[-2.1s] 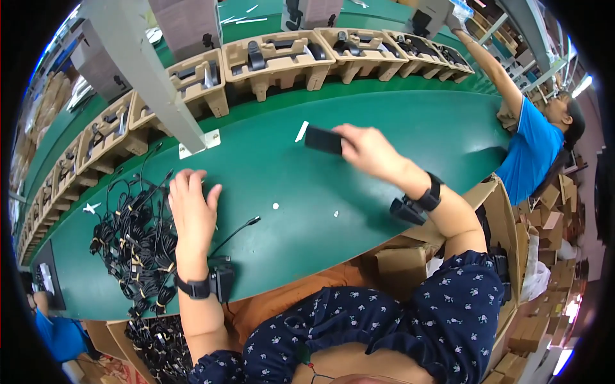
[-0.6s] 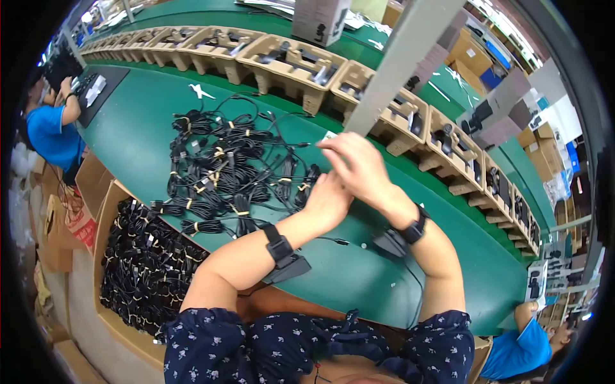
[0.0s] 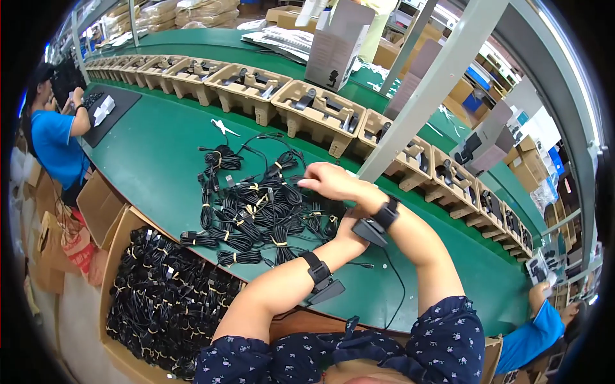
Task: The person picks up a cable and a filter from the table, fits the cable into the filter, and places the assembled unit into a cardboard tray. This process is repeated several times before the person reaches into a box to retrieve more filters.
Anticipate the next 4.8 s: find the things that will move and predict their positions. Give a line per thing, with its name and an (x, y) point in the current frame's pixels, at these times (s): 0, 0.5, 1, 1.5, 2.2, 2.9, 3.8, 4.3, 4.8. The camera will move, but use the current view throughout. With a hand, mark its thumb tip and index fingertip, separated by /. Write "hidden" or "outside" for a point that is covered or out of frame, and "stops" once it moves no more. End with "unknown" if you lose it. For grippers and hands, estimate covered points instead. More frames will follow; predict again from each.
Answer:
coiled black cable: hidden (413, 191) (418, 232) (505, 195) (478, 185) hidden hidden hidden hidden
left hand: (374, 221)/(377, 208) (383, 203)/(388, 203) (391, 245)/(395, 231) (365, 239)/(371, 230) (357, 234)/(361, 227) (344, 227)/(347, 221) (351, 219)/(352, 213) (326, 207)/(331, 205) (322, 206)/(327, 203)
right hand: (304, 186)/(314, 181) (421, 193)/(415, 197) (418, 241)/(423, 221) (503, 192)/(507, 196) (479, 185)/(482, 189) (476, 192)/(476, 193) (531, 239)/(533, 237) outside outside

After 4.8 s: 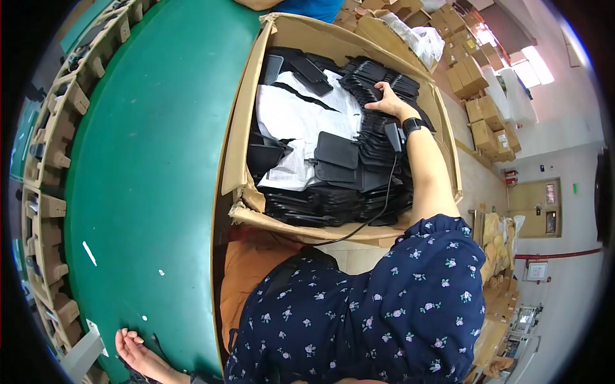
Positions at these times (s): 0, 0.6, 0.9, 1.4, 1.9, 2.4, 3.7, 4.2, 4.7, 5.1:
stack of black pop filters: (362, 86) (328, 75) (321, 67) outside (125, 312) (132, 313) (152, 320) stops
left hand: (126, 339)/(120, 330) (130, 342)/(124, 333) (131, 335)/(125, 326) (137, 317)/(124, 310) (124, 320)/(96, 323) (132, 313)/(109, 312) outside outside outside outside
right hand: (366, 106)/(376, 86) (335, 95)/(339, 63) (329, 86)/(333, 54) (261, 27)/outside (137, 321)/(106, 308) (166, 291)/(119, 292) unknown

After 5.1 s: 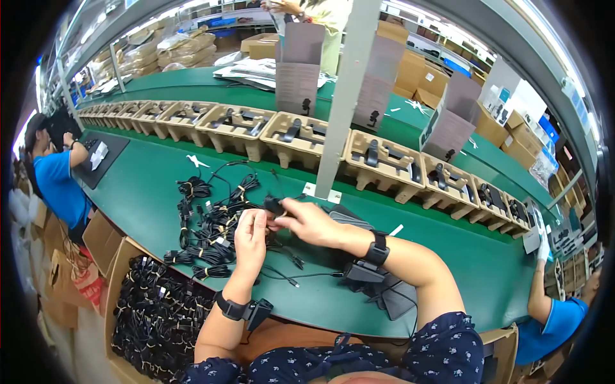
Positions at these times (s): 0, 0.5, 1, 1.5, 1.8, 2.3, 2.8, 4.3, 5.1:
coiled black cable: (274, 208) (353, 161) (378, 198) (346, 236) (331, 245) (351, 247) (505, 189) hidden hidden
black mesh pop filter: (400, 300) (400, 300) (400, 300) (400, 300) (400, 300) (400, 300) (400, 300) (400, 300) (359, 279)
left hand: (265, 213)/(267, 215) (334, 232)/(338, 235) (358, 248)/(362, 232) (337, 236)/(347, 233) (332, 250)/(341, 258) (321, 242)/(329, 240) (273, 202)/(274, 197) (262, 204)/(263, 199) (243, 194)/(244, 188)
right hand: (280, 217)/(285, 212) (355, 163)/(341, 168) (388, 199)/(372, 199) (356, 244)/(351, 233) (336, 253)/(334, 222) (364, 261)/(361, 236) (502, 188)/(507, 187) (486, 190)/(487, 190) (369, 290)/(363, 260)

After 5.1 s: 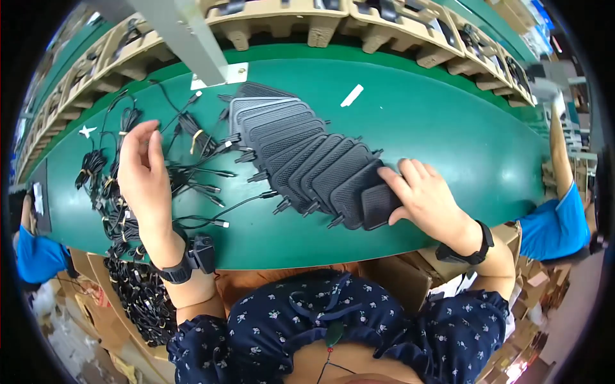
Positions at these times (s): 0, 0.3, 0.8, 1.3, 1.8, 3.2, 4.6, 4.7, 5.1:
black mesh pop filter: (381, 204) (414, 151) (511, 52) (488, 48) (500, 27) hidden hidden hidden hidden
coiled black cable: (196, 134) (196, 134) (196, 134) (193, 95) (185, 127) (501, 27) hidden hidden hidden
left hand: (158, 134)/(157, 124) (165, 159)/(177, 129) (162, 133)/(162, 114) (169, 129)/(165, 110) (193, 136)/(183, 120) (202, 118)/(206, 118) (176, 124)/(187, 134) (180, 124)/(190, 133) (190, 117)/(195, 123)
right hand: (397, 220)/(386, 178) (434, 152)/(440, 143) (515, 57)/(517, 58) (497, 58)/(507, 58) (238, 126)/(211, 85) (500, 24)/(505, 24) (481, 33)/(480, 36) (481, 39)/(480, 40) (461, 35)/(465, 19)

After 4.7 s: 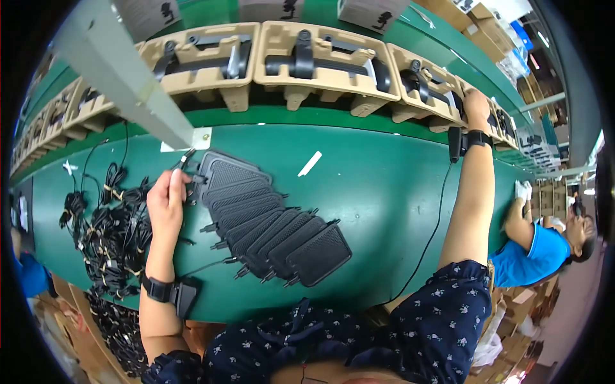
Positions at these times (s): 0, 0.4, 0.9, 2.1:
black mesh pop filter: (320, 255) (320, 255) (321, 251) (468, 90)
left hand: (178, 172)/(186, 183) (189, 165)/(192, 171) (173, 188)/(167, 178) (149, 175)/(143, 160)
right hand: (465, 94)/(464, 94) (454, 99)/(460, 84) (340, 253)/(343, 214) (476, 68)/(477, 79)

